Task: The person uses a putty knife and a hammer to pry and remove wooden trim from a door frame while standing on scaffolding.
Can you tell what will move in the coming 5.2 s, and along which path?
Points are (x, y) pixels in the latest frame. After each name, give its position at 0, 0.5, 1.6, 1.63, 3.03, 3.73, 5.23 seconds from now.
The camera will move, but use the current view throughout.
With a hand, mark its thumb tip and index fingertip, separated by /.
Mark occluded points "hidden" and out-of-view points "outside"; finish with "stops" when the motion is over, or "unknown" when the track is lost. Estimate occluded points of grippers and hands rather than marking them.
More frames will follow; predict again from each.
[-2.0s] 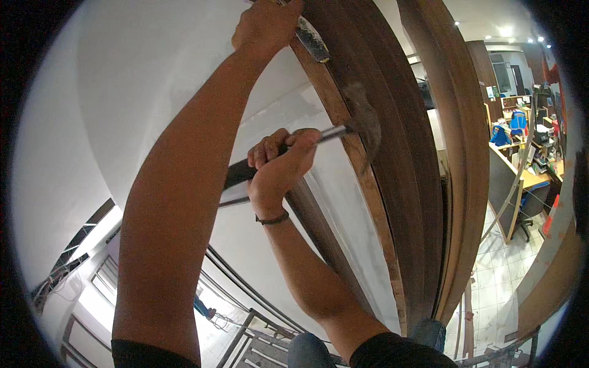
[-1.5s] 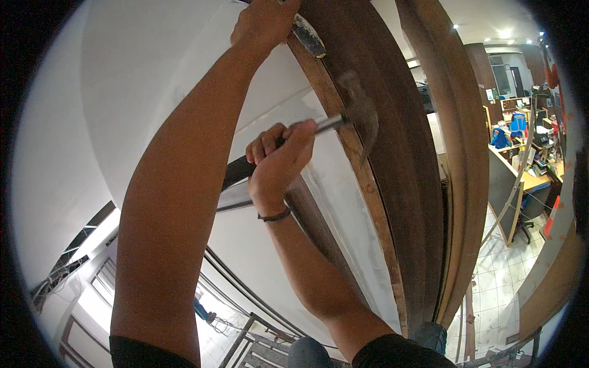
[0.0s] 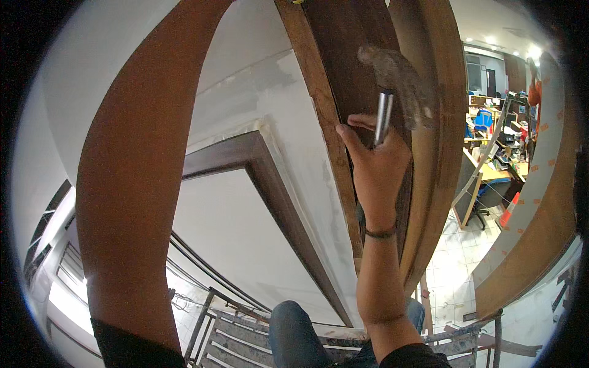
claw hammer: (381, 129) (382, 125) (366, 77) (384, 79) (475, 280) (502, 330) (540, 317)
putty knife: (297, 2) outside outside (293, 0) (303, 189) (309, 180) hidden
thin wooden trim strip: (348, 147) (349, 136) hidden hidden (460, 282) (499, 317) (530, 302)
left hand: outside outside outside outside (334, 196)/(311, 184) (348, 194)/(320, 174) (309, 235)/(291, 229)
right hand: (343, 129)/(356, 128) (348, 124)/(357, 126) (371, 85)/(387, 83) (382, 84)/(398, 83) (467, 283)/(474, 280) (497, 327)/(501, 328) (538, 313)/(544, 308)

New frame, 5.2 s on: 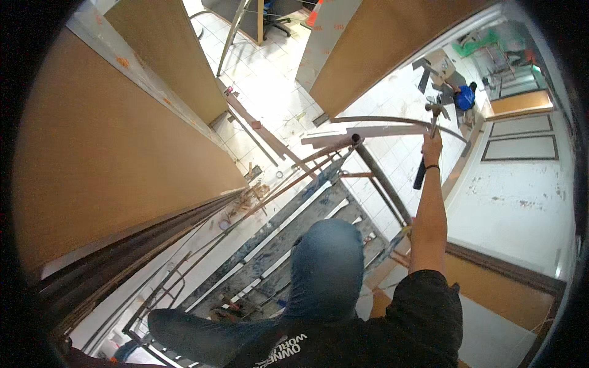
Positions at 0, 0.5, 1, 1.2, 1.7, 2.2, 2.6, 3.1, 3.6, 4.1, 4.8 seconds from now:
claw hammer: (432, 138) (367, 177) (313, 199) (316, 192) (317, 175) (319, 153) (320, 136) (194, 265) (239, 358) (395, 341) outside
thin wooden trim strip: (405, 121) (370, 118) (370, 118) hidden hidden hidden hidden hidden hidden hidden hidden
left hand: (68, 317)/(64, 327) (81, 334)/(75, 337) unknown
right hand: (426, 134)/(431, 126) (361, 175)/(365, 171) (316, 204)/(315, 197) (317, 200)/(314, 193) (314, 197)/(313, 192) (315, 195)/(315, 193) (310, 138)/(311, 139) unknown

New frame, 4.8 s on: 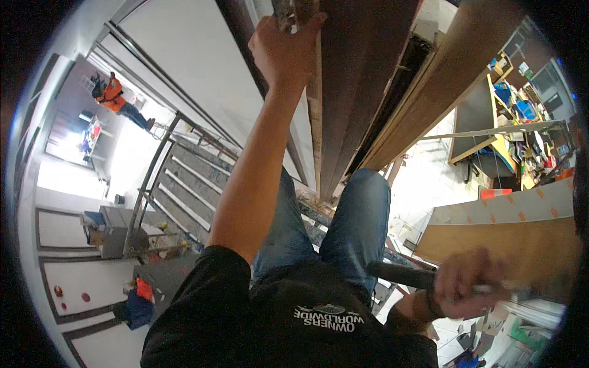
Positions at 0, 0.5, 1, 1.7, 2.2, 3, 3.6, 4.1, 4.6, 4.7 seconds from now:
claw hammer: (456, 283) (397, 247) (414, 209) (403, 199) (405, 199) (405, 198) (412, 200) (393, 184) (408, 201) (390, 186)
putty knife: (290, 14) (294, 120) (355, 168) (356, 130) (356, 122) (357, 119) stops
left hand: (326, 22)/(294, 28) (296, 119)/(304, 113) (352, 159)/(359, 156) (356, 130)/(361, 133) (359, 123)/(363, 122) (359, 120)/(365, 120) (362, 115)/(364, 120) stops
right hand: (498, 264)/(492, 237) (386, 251)/(388, 241) (408, 213)/(409, 204) (400, 204)/(398, 194) (402, 205)/(399, 192) (400, 204)/(399, 192) (407, 201)/(399, 195) (392, 194)/(385, 195) (397, 197)/(387, 200) (392, 192)/(380, 197)

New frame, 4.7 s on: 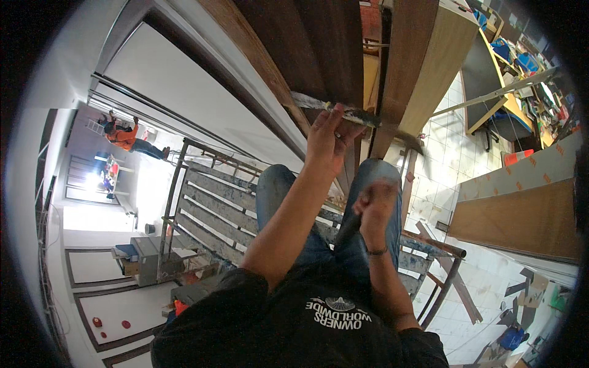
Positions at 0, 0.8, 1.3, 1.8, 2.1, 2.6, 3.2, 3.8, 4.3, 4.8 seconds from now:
claw hammer: (388, 175) (401, 181) (388, 168) (399, 176) (394, 176) (405, 180) (404, 176) (411, 181) stops
putty knife: (335, 109) (331, 105) (332, 106) (328, 107) (322, 119) (310, 140) (329, 119) (323, 184) (334, 174) (334, 157)
left hand: (336, 106)/(340, 110) (333, 104)/(337, 107) (333, 104)/(337, 107) (326, 106)/(330, 104) (314, 119)/(323, 117) (303, 127)/(314, 127) (328, 116)/(335, 113) (329, 182)/(326, 179) (334, 178)/(342, 169) (331, 156)/(335, 146)
right hand: (390, 180)/(379, 188) (396, 181)/(385, 190) (394, 183)/(385, 189) (391, 179)/(384, 187) (387, 182)/(381, 191) (397, 183)/(391, 190) (398, 181)/(390, 189) (406, 185)/(396, 193) (407, 186)/(396, 193) (406, 187)/(398, 187)

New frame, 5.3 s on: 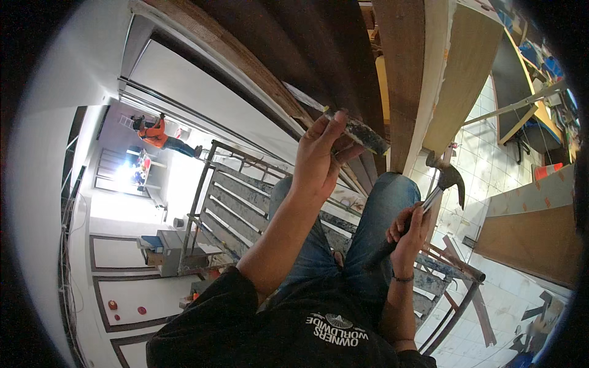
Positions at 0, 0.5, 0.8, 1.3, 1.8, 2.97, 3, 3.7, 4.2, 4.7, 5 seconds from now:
claw hammer: (429, 201) (428, 206) (423, 203) (420, 205) (421, 204) (424, 202) (424, 202) (414, 181) (430, 200) (408, 179) (401, 185)
putty knife: (339, 120) (352, 162) (324, 205) (314, 206) (326, 192) (332, 110) (334, 111) (332, 97) (333, 96) (326, 95) (327, 96)
left hand: (335, 118)/(345, 118) (345, 157)/(350, 151) (325, 202)/(326, 195) (317, 209)/(319, 200) (331, 193)/(331, 184) (340, 112)/(342, 119) (341, 110)/(343, 117) (331, 94)/(346, 97) (331, 93)/(343, 94) (327, 91)/(335, 91) (327, 92)/(336, 93)
right hand: (421, 208)/(413, 207) (424, 209)/(413, 212) (417, 209)/(407, 211) (413, 208)/(407, 209) (414, 206)/(406, 210) (418, 204)/(410, 211) (418, 204)/(410, 210) (407, 191)/(398, 195) (413, 197)/(396, 203) (400, 187)/(385, 195) (395, 196)/(373, 207)

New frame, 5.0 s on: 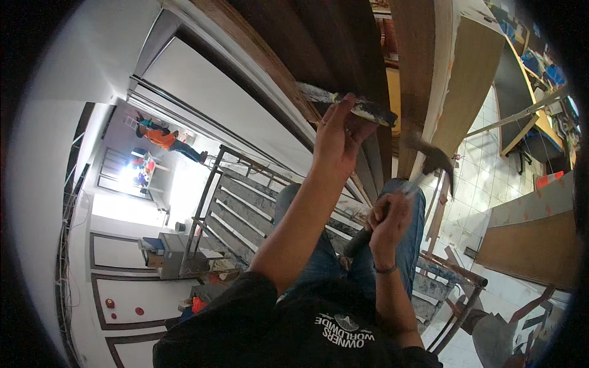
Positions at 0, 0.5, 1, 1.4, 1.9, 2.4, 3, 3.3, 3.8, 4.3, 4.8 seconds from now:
claw hammer: (411, 187) (404, 182) (419, 190) (428, 192) (431, 190) (427, 193) (440, 159) (437, 170) (440, 192) (449, 195) (439, 172)
putty knife: (346, 103) (339, 106) (336, 124) (319, 154) (334, 144) (281, 179) (289, 139) (317, 162) (344, 120) (329, 83) (334, 68)
left hand: (347, 99)/(354, 100) (340, 94)/(348, 96) (330, 107)/(338, 108) (319, 119)/(328, 120) (322, 123)/(328, 127) (284, 152)/(289, 156) (289, 134)/(294, 140) (325, 167)/(324, 156) (335, 111)/(340, 101) (325, 81)/(333, 86) (326, 63)/(340, 69)
right hand: (406, 197)/(385, 208) (400, 190)/(387, 203) (417, 195)/(403, 203) (423, 198)/(411, 205) (427, 196)/(415, 200) (423, 201)/(410, 204) (420, 144)/(419, 145) (424, 161)/(420, 163) (425, 192)/(416, 191) (441, 198)/(431, 188) (435, 182)/(425, 161)

